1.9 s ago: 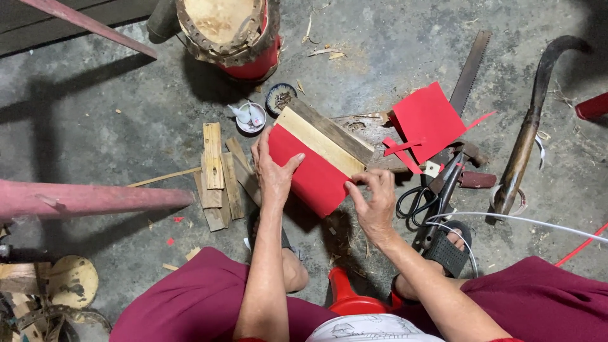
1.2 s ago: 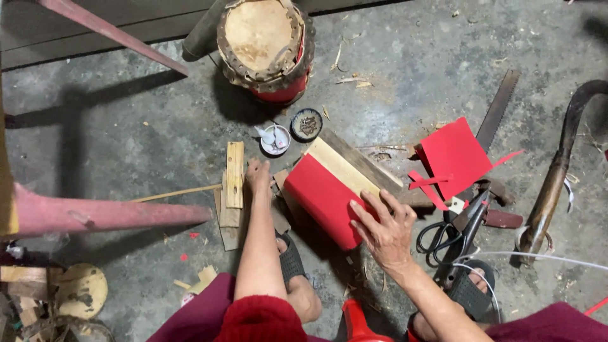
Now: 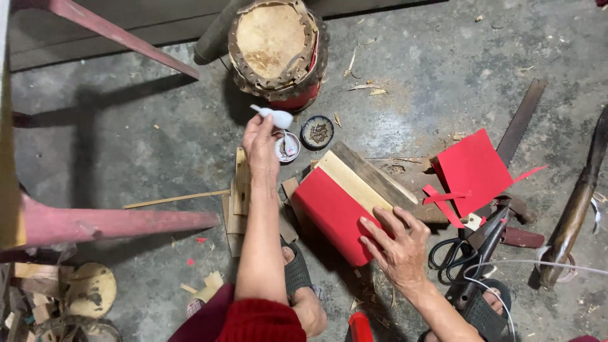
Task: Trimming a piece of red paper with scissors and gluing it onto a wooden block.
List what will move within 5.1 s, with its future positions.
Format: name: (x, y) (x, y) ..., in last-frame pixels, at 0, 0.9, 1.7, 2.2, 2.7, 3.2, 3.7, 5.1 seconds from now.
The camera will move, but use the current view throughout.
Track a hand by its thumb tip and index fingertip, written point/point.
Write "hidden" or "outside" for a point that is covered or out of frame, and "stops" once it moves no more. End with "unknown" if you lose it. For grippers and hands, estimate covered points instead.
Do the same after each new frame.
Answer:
large red paper sheet: (334, 215) (329, 210) (341, 215) (339, 214) (339, 221) (296, 233) (331, 238) (326, 234)
small white glue bottle: (276, 118) (361, 205) (406, 213) (392, 216) (392, 216) (427, 200) (399, 211) (368, 185)
left hand: (270, 118)/(266, 111) (357, 207)/(351, 195) (332, 197)/(292, 169) (329, 198)/(304, 173) (315, 193)/(294, 179) (360, 254)/(359, 269) (381, 263)/(382, 267) (386, 270)/(389, 247)
right hand: (364, 235)/(364, 219) (371, 225)/(378, 208) (410, 222)/(409, 217) (400, 225)/(396, 218) (400, 223)/(395, 217) (433, 208)/(435, 202) (400, 217)/(401, 207) (367, 187)/(370, 183)

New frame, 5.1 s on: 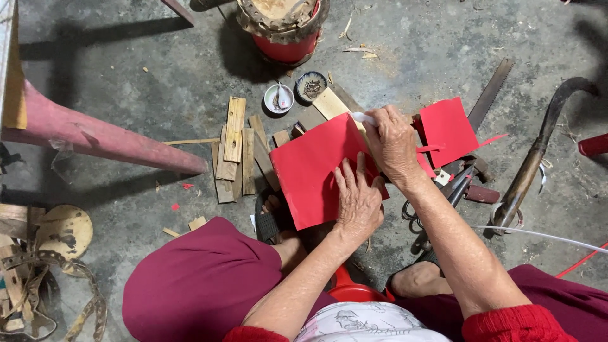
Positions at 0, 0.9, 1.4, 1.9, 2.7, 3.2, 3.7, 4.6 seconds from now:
small white glue bottle: (366, 119) (364, 117) (363, 116) (375, 136) (367, 125) (372, 134) (366, 127) (365, 121)
left hand: (374, 204)/(378, 182) (347, 160)/(349, 130) (358, 158)/(350, 132) stops
right hand: (365, 121)/(368, 116) (366, 123)/(369, 115) (364, 122)/(368, 116) (379, 140)/(381, 137) (372, 128)/(372, 128) (373, 139)/(377, 133) (369, 134)/(374, 130) (367, 125)/(371, 121)

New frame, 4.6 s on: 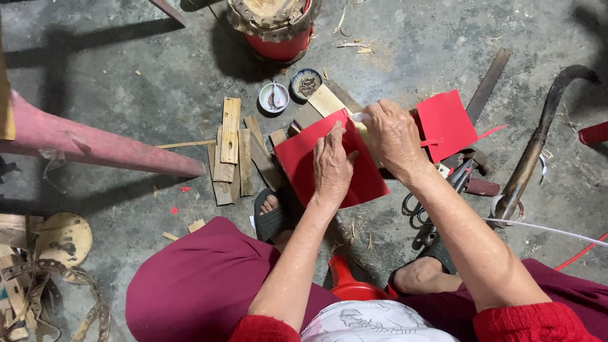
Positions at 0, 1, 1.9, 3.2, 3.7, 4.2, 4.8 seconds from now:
large red paper sheet: (323, 161) (325, 160) (328, 159) (331, 156) (331, 153) (333, 151) (336, 148)
small white glue bottle: (361, 118) (373, 145) (380, 149) (377, 146) (384, 143) (390, 147) (398, 151)
left hand: (356, 155)/(345, 133) (356, 154)/(346, 133) (358, 153)/(349, 141) (360, 151)/(352, 143) (361, 148)/(353, 140) (364, 145)/(355, 137) (369, 143)/(360, 131)
right hand: (363, 122)/(366, 117) (378, 148)/(381, 148) (382, 150)/(389, 153) (381, 144)/(385, 148) (388, 144)/(393, 147) (394, 146)/(399, 149) (401, 151)/(406, 153)

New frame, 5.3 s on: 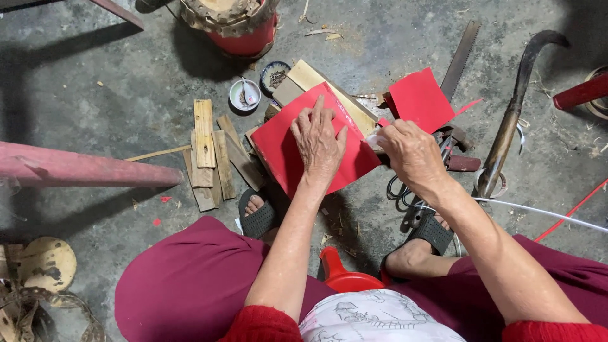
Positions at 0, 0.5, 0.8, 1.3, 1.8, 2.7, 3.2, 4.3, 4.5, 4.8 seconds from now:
large red paper sheet: (312, 140) (315, 137) (316, 133) (319, 126) stops
small white glue bottle: (374, 140) (374, 125) (382, 126) (387, 111) (386, 111) (387, 116) (388, 113) (405, 140) stops
left hand: (344, 130)/(333, 120) (347, 131)/(338, 116) (372, 174)/(349, 115) (372, 152)/(360, 118) (371, 160)/(363, 121) (372, 160)/(362, 122) (373, 161)/(363, 121) (377, 159)/(367, 128) stops
right hand: (379, 140)/(384, 141) (376, 126)/(379, 125) (385, 127)/(387, 123) (390, 109)/(392, 109) (388, 110)/(390, 109) (389, 112)/(391, 114) (389, 111)/(392, 114) (408, 138)/(413, 138) stops

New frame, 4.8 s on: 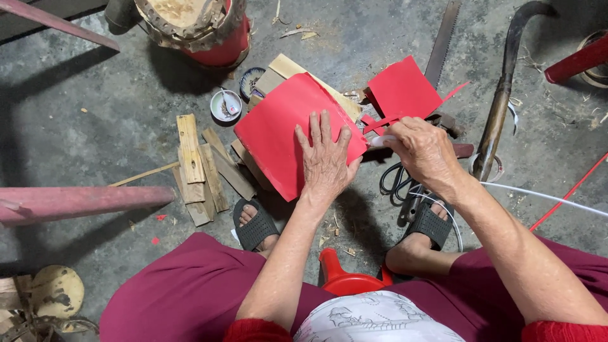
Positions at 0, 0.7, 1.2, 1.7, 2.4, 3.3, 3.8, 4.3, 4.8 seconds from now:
small white glue bottle: (380, 141) (383, 144) (373, 131) (374, 128) (377, 134) (366, 110) (365, 116) stops
left hand: (359, 161)/(344, 131) (359, 160)/(344, 130) (357, 158)/(345, 130) (356, 157)/(344, 130) (357, 158)/(345, 131) (350, 150)/(331, 127) stops
right hand: (383, 138)/(387, 138) (385, 141)/(387, 141) (374, 129)/(378, 129) (375, 126)/(377, 127) (380, 134)/(386, 136) (363, 110)/(365, 106) (361, 115)/(364, 112) (371, 115)/(372, 113) (363, 116)/(365, 114)

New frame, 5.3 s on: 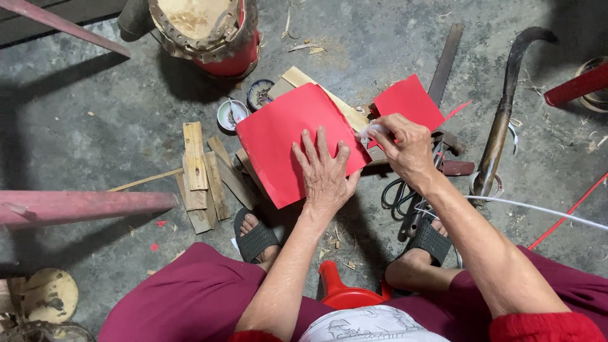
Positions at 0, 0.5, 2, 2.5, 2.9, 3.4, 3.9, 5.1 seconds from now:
large red paper sheet: (299, 143) (299, 142) (298, 144) (298, 146) (294, 148) (293, 106) (277, 168) (288, 166)
small white glue bottle: (373, 132) (381, 133) (376, 139) (399, 125) (375, 151) (348, 181) stops
slatted wooden block: (296, 78) (296, 78) (296, 78) (296, 78) (296, 78) (317, 138) (309, 126) (312, 128)
left hand: (358, 167)/(341, 144) (359, 167)/(341, 145) (357, 168)/(340, 148) (353, 170)/(340, 149) (342, 167)/(342, 158) (269, 114)/(272, 111) (247, 125)/(242, 127) (272, 132)/(269, 128)
right hand: (369, 129)/(372, 127) (380, 132)/(383, 129) (373, 136)/(378, 135) (408, 122)/(407, 120) (370, 161)/(390, 134) (358, 155)/(356, 134) (333, 173)/(352, 153) (351, 165)/(355, 160)

